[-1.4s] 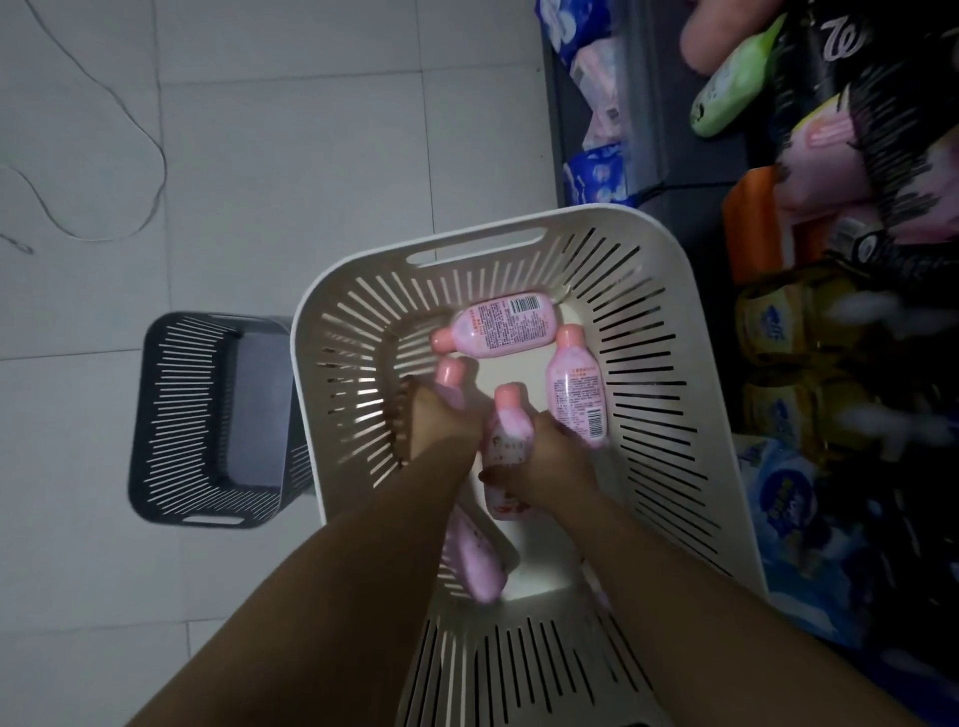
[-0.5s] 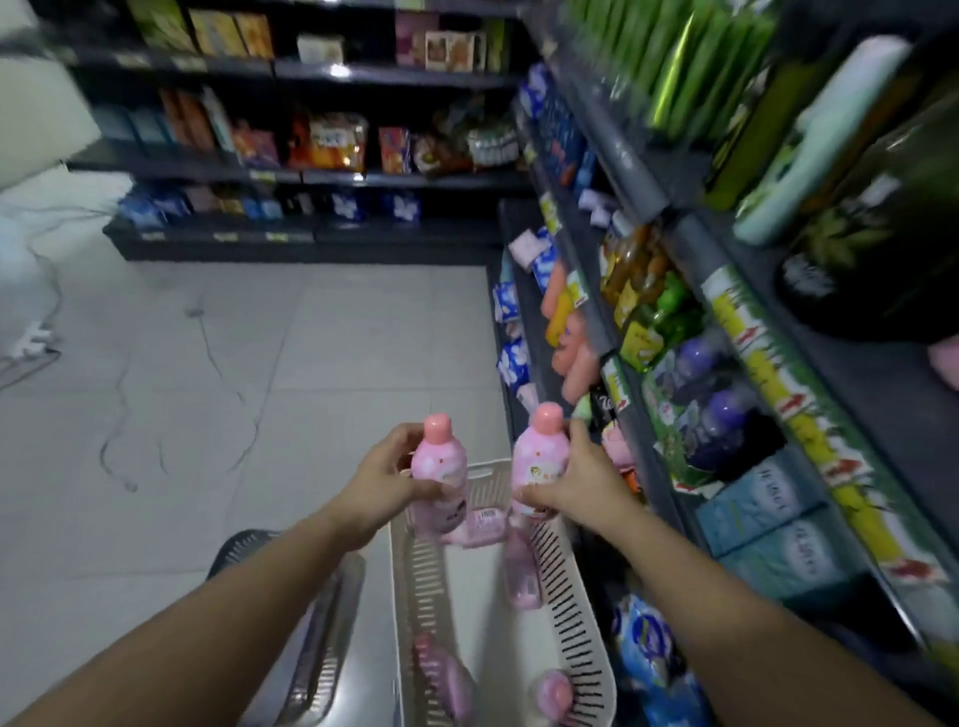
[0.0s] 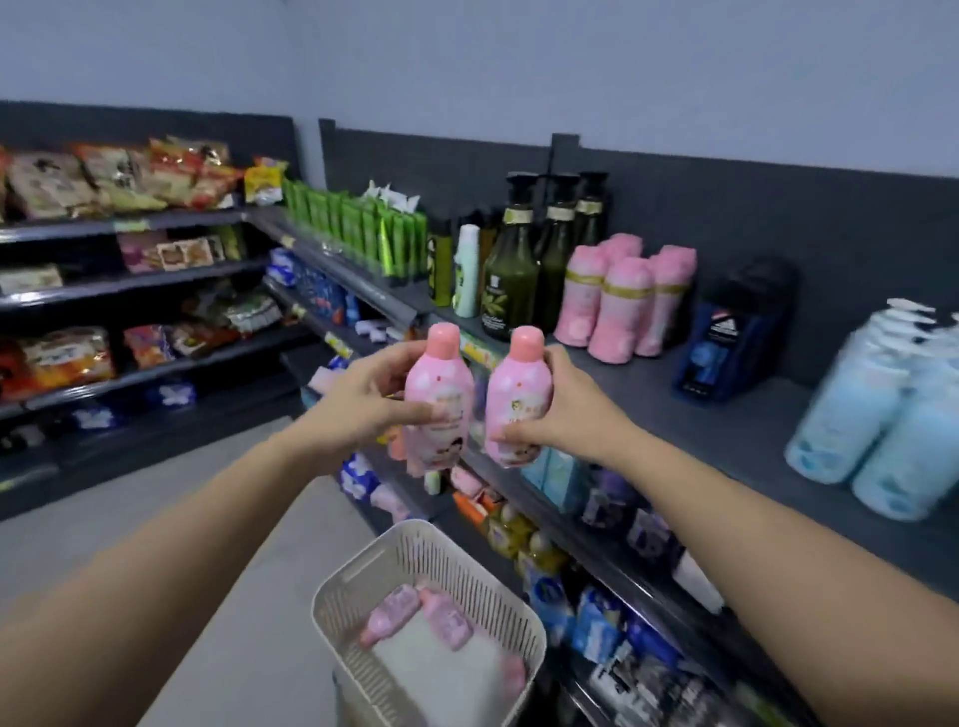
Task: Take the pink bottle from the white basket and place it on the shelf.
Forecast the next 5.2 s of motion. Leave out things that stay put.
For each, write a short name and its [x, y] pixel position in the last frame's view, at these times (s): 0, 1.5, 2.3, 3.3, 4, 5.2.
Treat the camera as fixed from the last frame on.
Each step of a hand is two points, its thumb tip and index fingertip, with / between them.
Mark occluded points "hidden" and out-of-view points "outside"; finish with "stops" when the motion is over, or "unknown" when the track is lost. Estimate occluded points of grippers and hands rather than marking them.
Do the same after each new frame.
pink bottle: [439, 400] hidden hidden outside outside hidden

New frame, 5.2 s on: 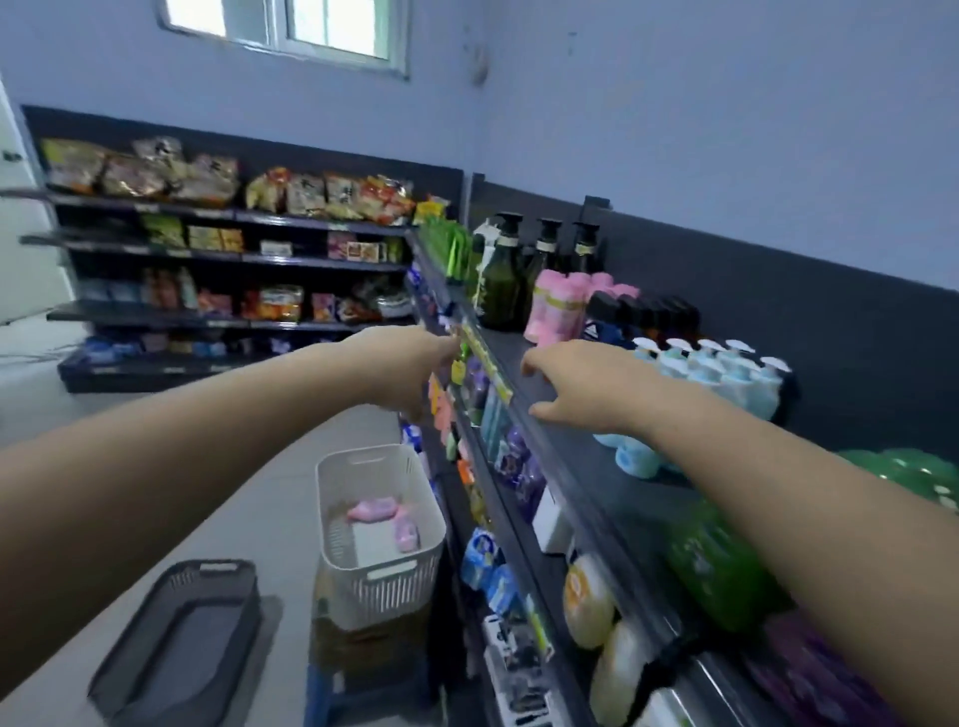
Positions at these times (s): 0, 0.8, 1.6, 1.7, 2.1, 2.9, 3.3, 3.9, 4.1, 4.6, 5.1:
pink bottle: [373, 510] [373, 510] [373, 510] [373, 510] [375, 508] [384, 545] [379, 547] [373, 548] [371, 532] [375, 413] [413, 298]
pink bottle: [406, 531] [406, 531] [406, 531] [406, 531] [404, 528] [401, 546] [403, 555] [403, 539] [403, 517] [401, 422] [433, 312]
left hand: [421, 417]/[448, 357] [371, 429]/[378, 405] [347, 461]/[349, 457] [348, 474]/[349, 472] [361, 503]/[360, 490] [375, 511]/[383, 507] [366, 534]/[373, 528] [364, 517]/[371, 517] [357, 509]/[372, 505] [366, 399]/[373, 387] [387, 287]/[406, 281]
right hand: [527, 398]/[525, 365] [401, 419]/[394, 401] [376, 459]/[382, 455] [379, 476]/[386, 471] [385, 523]/[396, 514] [396, 538]/[403, 523] [394, 530]/[403, 531] [388, 521]/[398, 510] [389, 502]/[397, 489] [384, 410]/[393, 394] [409, 301]/[418, 275]

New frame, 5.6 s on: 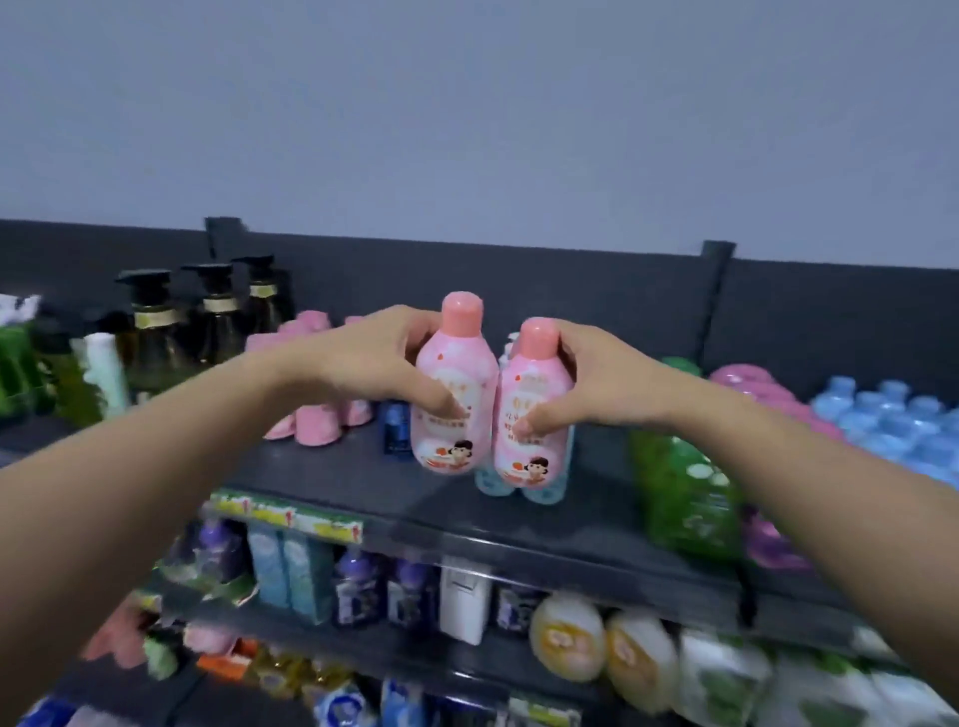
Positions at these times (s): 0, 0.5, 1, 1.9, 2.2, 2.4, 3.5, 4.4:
pink bottle: [454, 390] outside outside outside outside outside outside outside
pink bottle: [532, 408] outside outside outside outside outside outside outside
left hand: [457, 413]/[467, 376] outside outside outside outside outside outside outside
right hand: [521, 426]/[518, 371] outside outside outside outside outside outside outside

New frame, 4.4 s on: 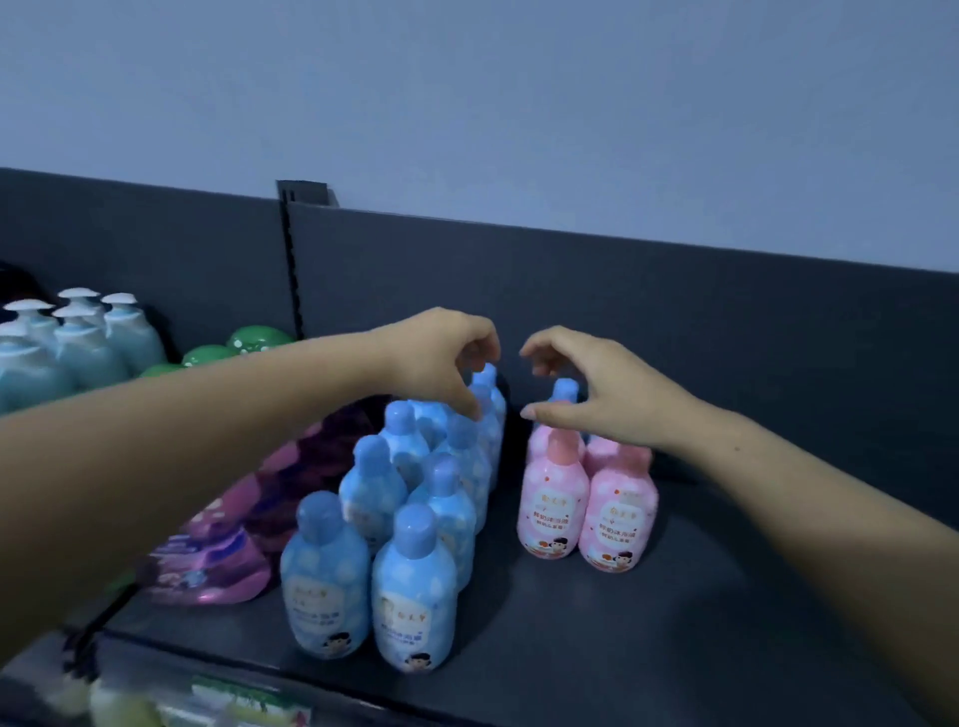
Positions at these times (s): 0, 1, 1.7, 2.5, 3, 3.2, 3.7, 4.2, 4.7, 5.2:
right hand: [522, 411]/[517, 356] outside outside outside outside outside outside outside outside outside

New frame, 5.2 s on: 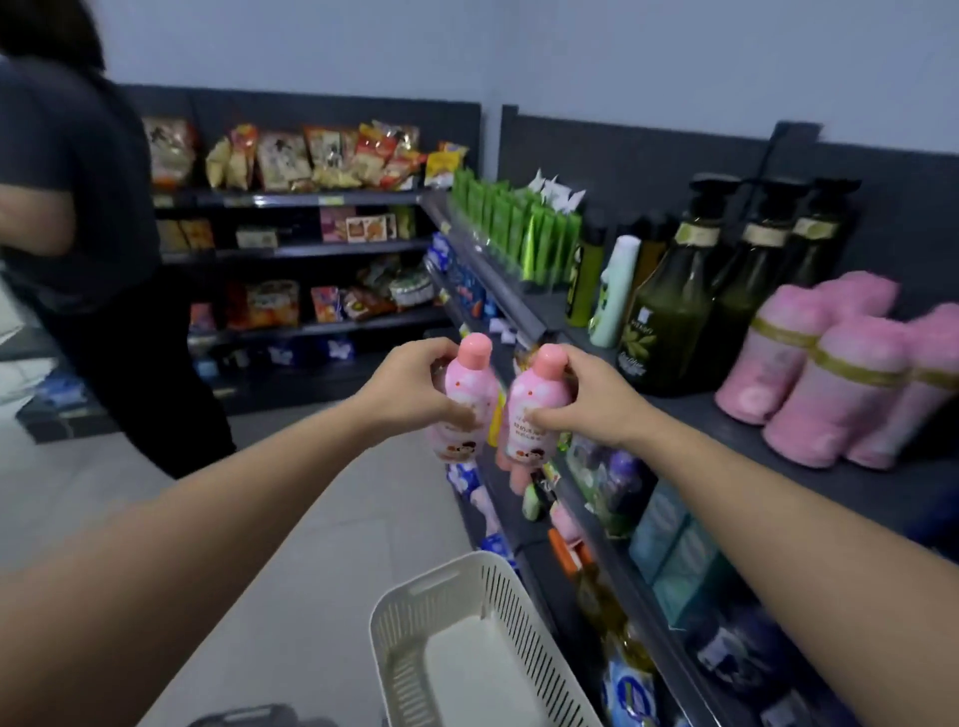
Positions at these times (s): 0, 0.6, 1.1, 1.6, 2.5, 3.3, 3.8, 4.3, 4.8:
pink bottle: [466, 400] [885, 454] hidden hidden hidden hidden hidden hidden hidden
pink bottle: [536, 408] outside hidden hidden hidden hidden hidden hidden hidden
left hand: [474, 420]/[470, 374] [905, 524]/[949, 397] unknown
right hand: [529, 415]/[530, 370] outside unknown

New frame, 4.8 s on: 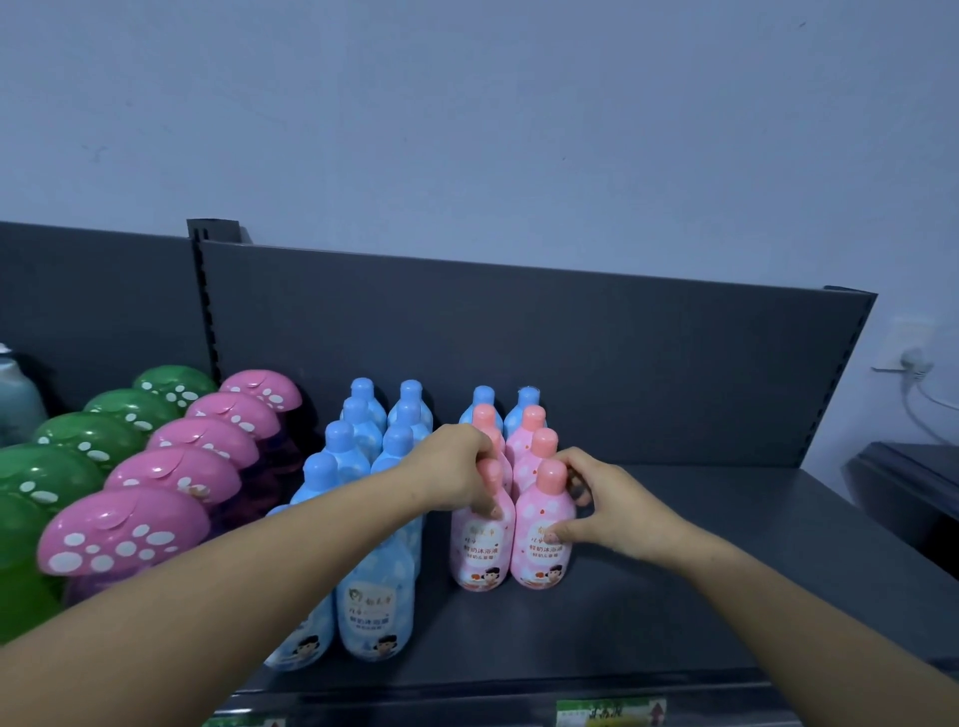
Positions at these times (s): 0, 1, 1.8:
left hand: [501, 509]/[481, 479] [499, 505]/[484, 478] [435, 408]/[438, 373]
right hand: [542, 534]/[544, 481] [549, 531]/[540, 476] [525, 512]/[524, 455]

